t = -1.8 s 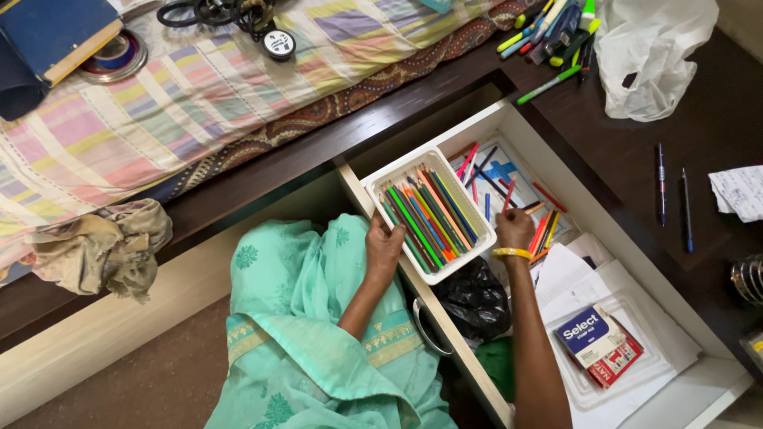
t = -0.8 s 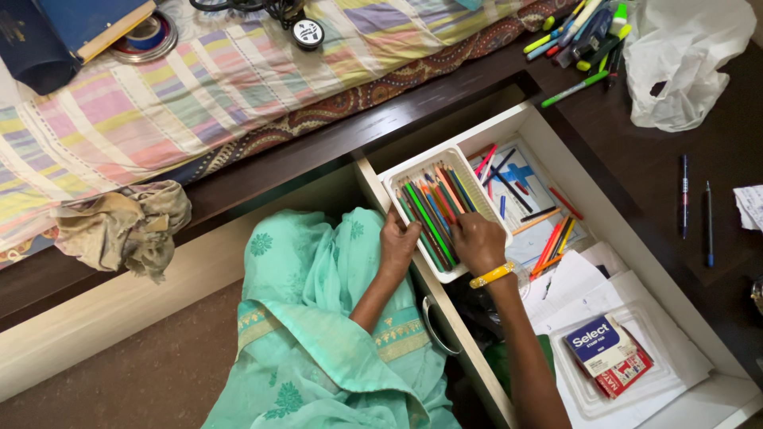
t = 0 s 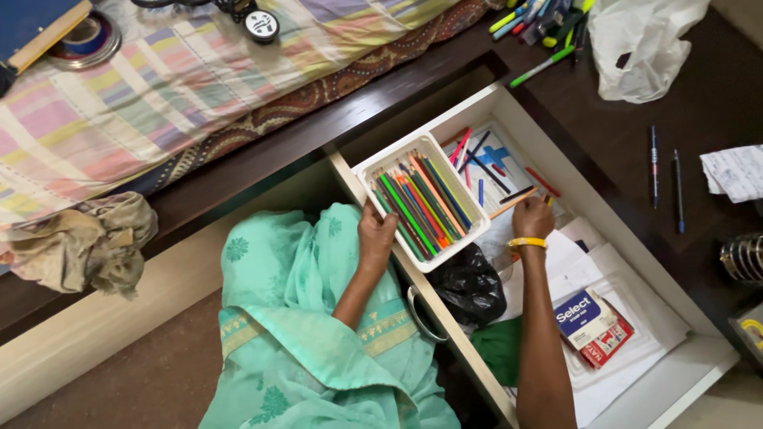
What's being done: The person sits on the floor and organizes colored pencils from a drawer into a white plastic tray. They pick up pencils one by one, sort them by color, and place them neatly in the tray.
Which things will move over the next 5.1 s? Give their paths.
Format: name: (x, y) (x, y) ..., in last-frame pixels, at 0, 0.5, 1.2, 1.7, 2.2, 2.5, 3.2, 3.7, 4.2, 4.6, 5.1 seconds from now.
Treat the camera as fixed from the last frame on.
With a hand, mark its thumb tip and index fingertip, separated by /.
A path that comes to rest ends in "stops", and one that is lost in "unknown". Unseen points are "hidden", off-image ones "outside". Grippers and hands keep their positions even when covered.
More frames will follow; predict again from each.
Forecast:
peach pencil: (513, 204) (515, 201) (418, 195) (394, 202) hidden hidden hidden hidden hidden hidden hidden
dark gray pencil: hidden hidden hidden hidden hidden hidden (522, 218) (513, 220) (517, 165) (434, 192) hidden
right hand: (521, 190)/(523, 196) (504, 203)/(512, 207) (432, 214)/(431, 207) (409, 226)/(413, 222) (521, 191)/(519, 192) (521, 222)/(527, 226) (512, 231)/(519, 227) (508, 237)/(514, 239) (508, 193)/(512, 190) (436, 214)/(441, 214) (445, 209)/(446, 205)

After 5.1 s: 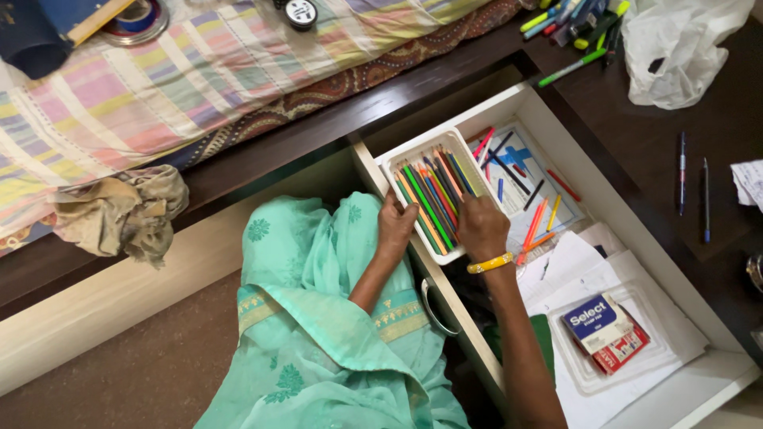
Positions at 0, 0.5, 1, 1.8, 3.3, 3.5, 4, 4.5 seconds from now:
bright orange-red pencils: (532, 230) (535, 217) (534, 216) (530, 178) (447, 198) stops
right hand: (462, 202)/(463, 197) (527, 224)/(532, 226) (527, 228)/(531, 229) (515, 196)/(515, 194) (462, 182)/(462, 185) (527, 181)/(525, 181) (540, 206)/(544, 208) (549, 204)/(554, 204)

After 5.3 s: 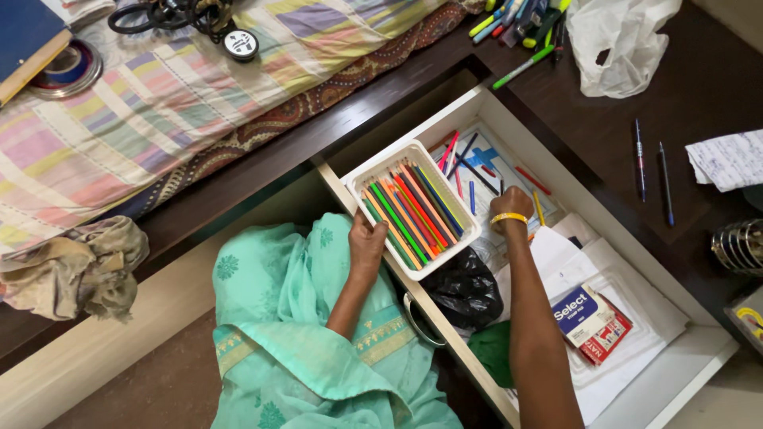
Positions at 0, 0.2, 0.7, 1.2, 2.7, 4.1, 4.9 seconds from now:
yellow pencil: (539, 209) (536, 207) (529, 204) (441, 191) (404, 222) stops
short black pencil: (502, 189) (523, 185) hidden hidden hidden hidden hidden
orange pencil: (514, 250) (514, 250) (514, 250) (514, 250) (530, 238) hidden (480, 177)
short red-orange pencil: (533, 180) (533, 180) (533, 180) (533, 180) (533, 180) (523, 173) (480, 181)
right hand: (501, 192)/(505, 193) (518, 193)/(521, 191) (525, 205)/(528, 203) (447, 202)/(448, 197) (511, 238)/(514, 237) (520, 173)/(522, 169) (482, 189)/(486, 192)

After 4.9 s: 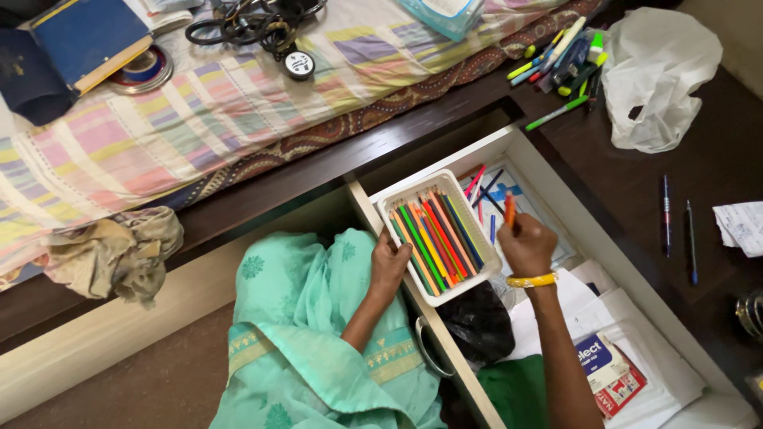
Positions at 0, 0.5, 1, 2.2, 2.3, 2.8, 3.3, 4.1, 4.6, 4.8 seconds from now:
white plastic tray: (439, 237) (434, 237) (435, 238) (388, 222) (396, 225) (431, 235) (444, 238) stops
orange pencil: (510, 211) (465, 218) hidden hidden hidden hidden hidden hidden hidden hidden
bunch of pink, navy and white pencils: hidden hidden hidden (471, 182) (472, 181) (488, 186) (519, 194) (420, 221) (436, 235) (428, 237)
left hand: (408, 244)/(403, 222) (407, 245)/(399, 221) (409, 246)/(404, 228) (361, 237)/(355, 220) (368, 239)/(362, 224) (402, 245)/(393, 225) (417, 244)/(407, 222) stops
right hand: (508, 222)/(511, 226) (464, 225)/(470, 229) (460, 227)/(464, 219) (463, 178)/(482, 190) (467, 180)/(481, 188) (480, 184)/(486, 189) (517, 196)/(519, 187) (430, 231)/(432, 221) (452, 246)/(458, 241) (437, 254)/(445, 250)

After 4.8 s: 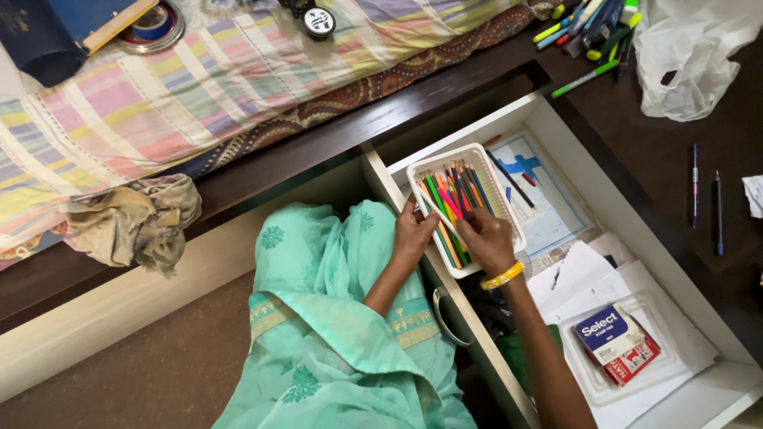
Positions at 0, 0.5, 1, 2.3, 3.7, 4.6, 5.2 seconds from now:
bunch of pink, navy and white pencils: (451, 205) (461, 197) (474, 193) (447, 197) (462, 193) (478, 197) (463, 213)
right hand: (460, 222)/(467, 218) (462, 216)/(467, 215) (472, 214)/(477, 214) (446, 208)/(453, 203) (456, 186)/(462, 183) (490, 202)/(494, 201) (478, 210)/(482, 205)

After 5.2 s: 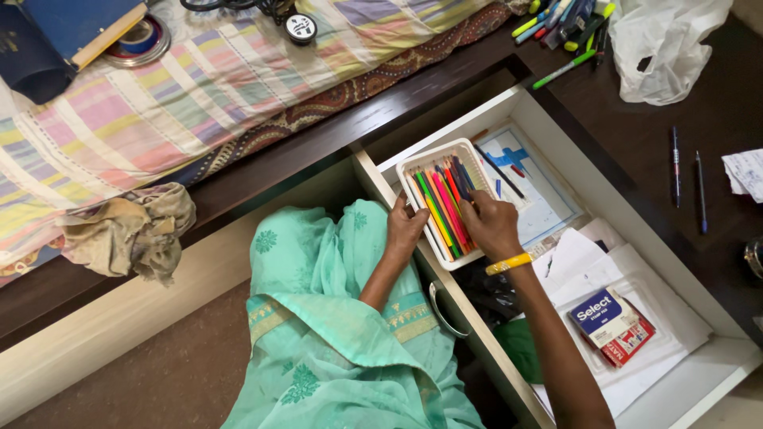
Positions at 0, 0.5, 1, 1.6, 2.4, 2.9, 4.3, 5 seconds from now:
white plastic tray: (454, 204) (454, 204) (457, 203) (452, 199) (399, 190) (421, 198) stops
bunch of pink, navy and white pencils: (448, 205) (443, 198) (443, 198) (443, 198) (400, 186) (419, 194) (415, 205) hidden
pair of pink pencils: hidden hidden hidden hidden (477, 175) (471, 170) (510, 164) (411, 194)
left hand: (426, 209)/(417, 185) (425, 210)/(414, 186) (426, 210)/(417, 185) (424, 211)/(415, 190) (371, 206)/(365, 191) (390, 214)/(385, 198) stops
right hand: (465, 202)/(468, 197) (452, 208)/(460, 209) (434, 225)/(441, 222) (495, 188)/(494, 185) (479, 183)/(482, 185) (465, 184)/(476, 191) (503, 173)/(503, 174) (417, 212)/(427, 213)

